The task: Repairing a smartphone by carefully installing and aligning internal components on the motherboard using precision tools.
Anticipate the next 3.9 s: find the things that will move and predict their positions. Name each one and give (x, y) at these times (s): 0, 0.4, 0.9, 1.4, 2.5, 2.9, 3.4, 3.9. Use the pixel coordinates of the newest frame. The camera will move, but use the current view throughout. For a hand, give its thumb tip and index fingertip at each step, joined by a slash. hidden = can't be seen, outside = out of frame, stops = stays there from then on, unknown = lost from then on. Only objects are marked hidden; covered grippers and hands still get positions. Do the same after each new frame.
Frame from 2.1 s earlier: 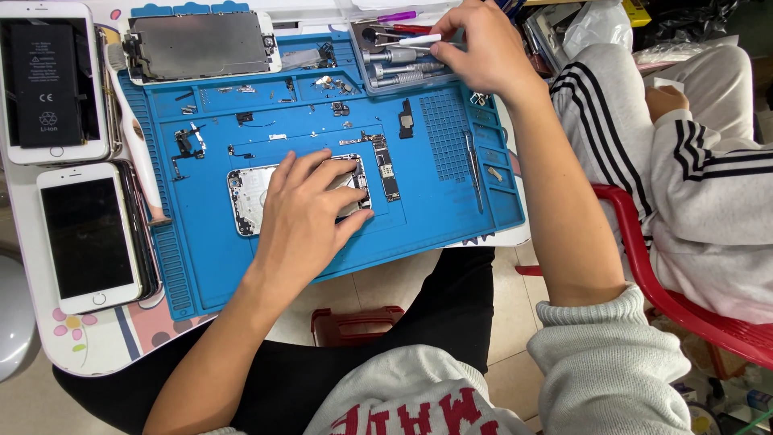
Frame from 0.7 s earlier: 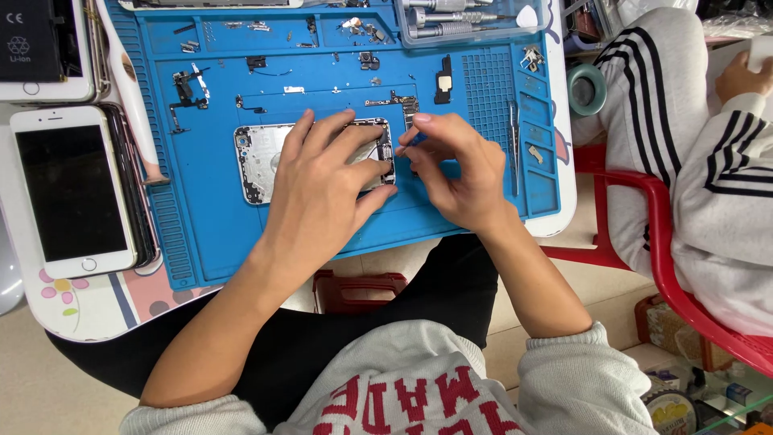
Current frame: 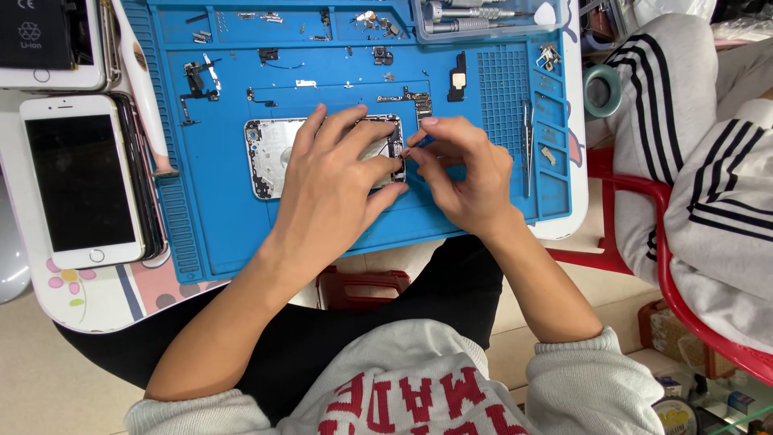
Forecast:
blue-handled precision screwdriver: (417, 140) (415, 140) (413, 141) (411, 144) (410, 153) (410, 155) (407, 154) (412, 149)
right hand: (415, 149)/(429, 125) (415, 150)/(424, 126) (414, 150)/(419, 131) (423, 151)/(415, 143) (412, 150)/(409, 148) (417, 150)/(409, 146) (421, 152)/(404, 147) (417, 144)/(417, 139)

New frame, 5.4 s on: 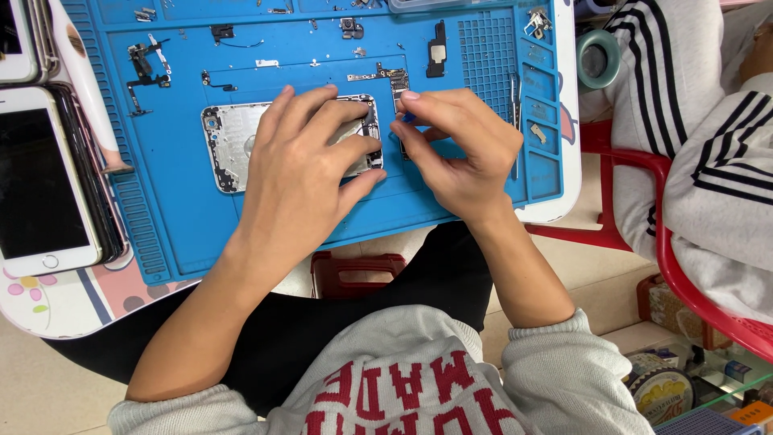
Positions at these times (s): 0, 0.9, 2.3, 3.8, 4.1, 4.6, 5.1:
blue-handled precision screwdriver: (405, 117) (407, 119) (409, 125) (404, 220) (395, 225) (392, 226) (476, 164)
left hand: (382, 173)/(376, 147) (382, 175)/(370, 123) (384, 174)/(373, 123) (381, 176)/(371, 134) stops
right hand: (399, 117)/(406, 101) (394, 120)/(402, 93) (389, 122)/(396, 121) (389, 221)/(386, 219) (375, 227)/(374, 228) (370, 228)/(371, 228) (466, 162)/(463, 160)

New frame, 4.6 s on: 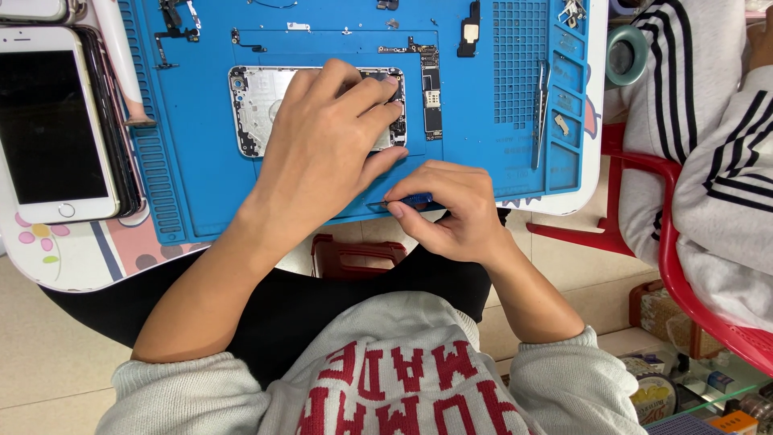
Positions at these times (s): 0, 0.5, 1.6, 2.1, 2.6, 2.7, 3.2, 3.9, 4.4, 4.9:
blue-handled precision screwdriver: (411, 201) (504, 140) (522, 115) hidden hidden hidden hidden hidden hidden hidden
curved metal tweezers: (540, 114) (540, 114) (540, 114) (540, 114) (540, 114) (540, 114) (563, 106) (598, 131) (540, 131) (518, 137)
left hand: (401, 153)/(397, 106) (402, 153)/(398, 105) (421, 115)/(417, 121) (416, 110)/(418, 119) (418, 107)/(417, 115) (418, 105)/(416, 114) (417, 106)/(417, 113) (417, 104)/(416, 111) (422, 103)/(414, 113) (420, 103)/(411, 116)
right hand: (388, 201)/(389, 201) (495, 137)/(490, 137) (518, 102)/(508, 103) unknown

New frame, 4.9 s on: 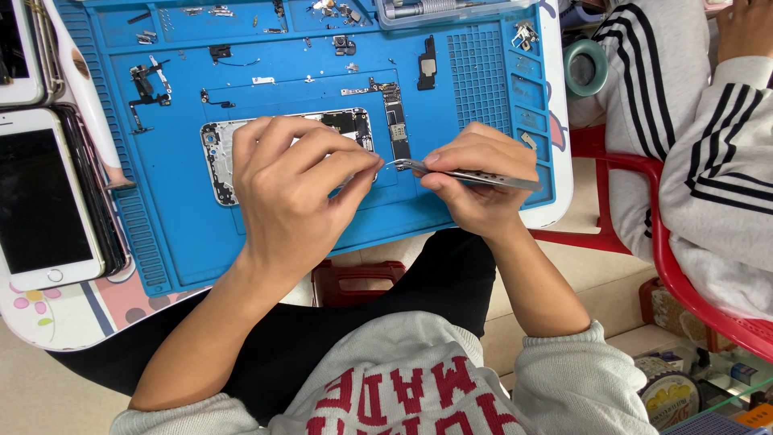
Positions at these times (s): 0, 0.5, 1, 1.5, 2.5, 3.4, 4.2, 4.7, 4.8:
curved metal tweezers: (469, 175) (464, 166) (460, 155) (460, 147) (416, 143) (423, 142) (420, 150) stops
left hand: (380, 147)/(372, 160) (384, 150)/(374, 163) (386, 152)/(375, 166) (381, 155)/(373, 151) (369, 159)/(358, 138) stops
right hand: (423, 176)/(429, 166) (415, 163)/(421, 163) (415, 156)/(416, 160) (416, 143)/(417, 153) (389, 134)/(393, 138) (395, 134)/(394, 135) (393, 137)/(390, 137) stops

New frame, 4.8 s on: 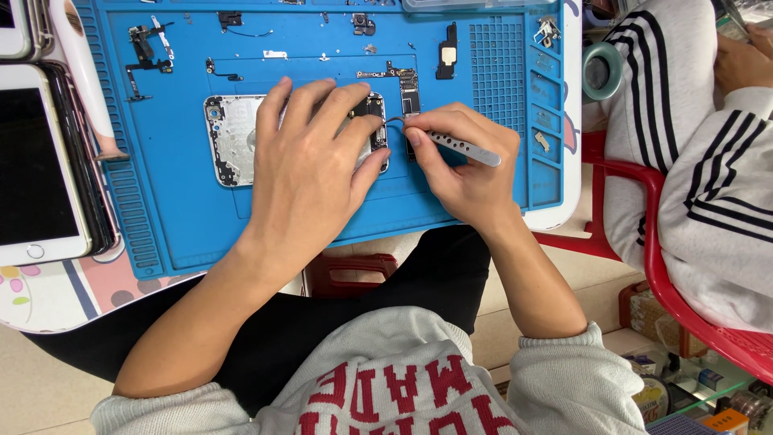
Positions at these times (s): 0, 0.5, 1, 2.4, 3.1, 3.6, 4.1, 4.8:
blue-handled precision screwdriver: hidden hidden hidden outside outside outside (427, 83) (421, 90)
curved metal tweezers: (447, 141) (446, 140) (451, 142) (548, 80) stops
right hand: (412, 126)/(408, 126) (412, 126)/(408, 126) (416, 127)/(411, 125) (528, 58)/(530, 29) outside outside (418, 89)/(413, 72) (407, 108)/(424, 42)

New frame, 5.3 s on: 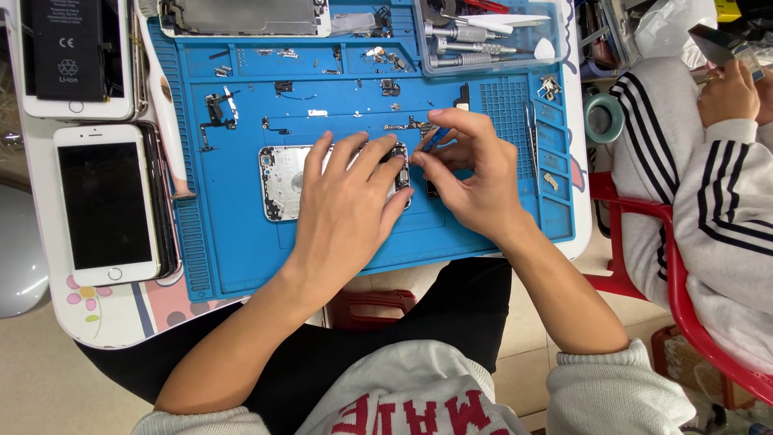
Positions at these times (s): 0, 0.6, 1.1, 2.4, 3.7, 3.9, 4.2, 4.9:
blue-handled precision screwdriver: (426, 143) (430, 141) (460, 147) (457, 159) (457, 155) (458, 154) (447, 146) (426, 151)
left hand: (408, 190)/(399, 164) (408, 190)/(400, 164) (418, 184)/(413, 173) (418, 178)/(414, 181) (420, 181)/(413, 185) (420, 186)/(412, 177) (410, 193)/(399, 161) (407, 193)/(398, 165)
right hand: (423, 152)/(435, 112) (418, 153)/(433, 115) (435, 158)/(478, 122) (436, 168)/(479, 133) (436, 167)/(475, 126) (437, 167)/(476, 126) (431, 156)/(456, 125) (416, 163)/(430, 134)

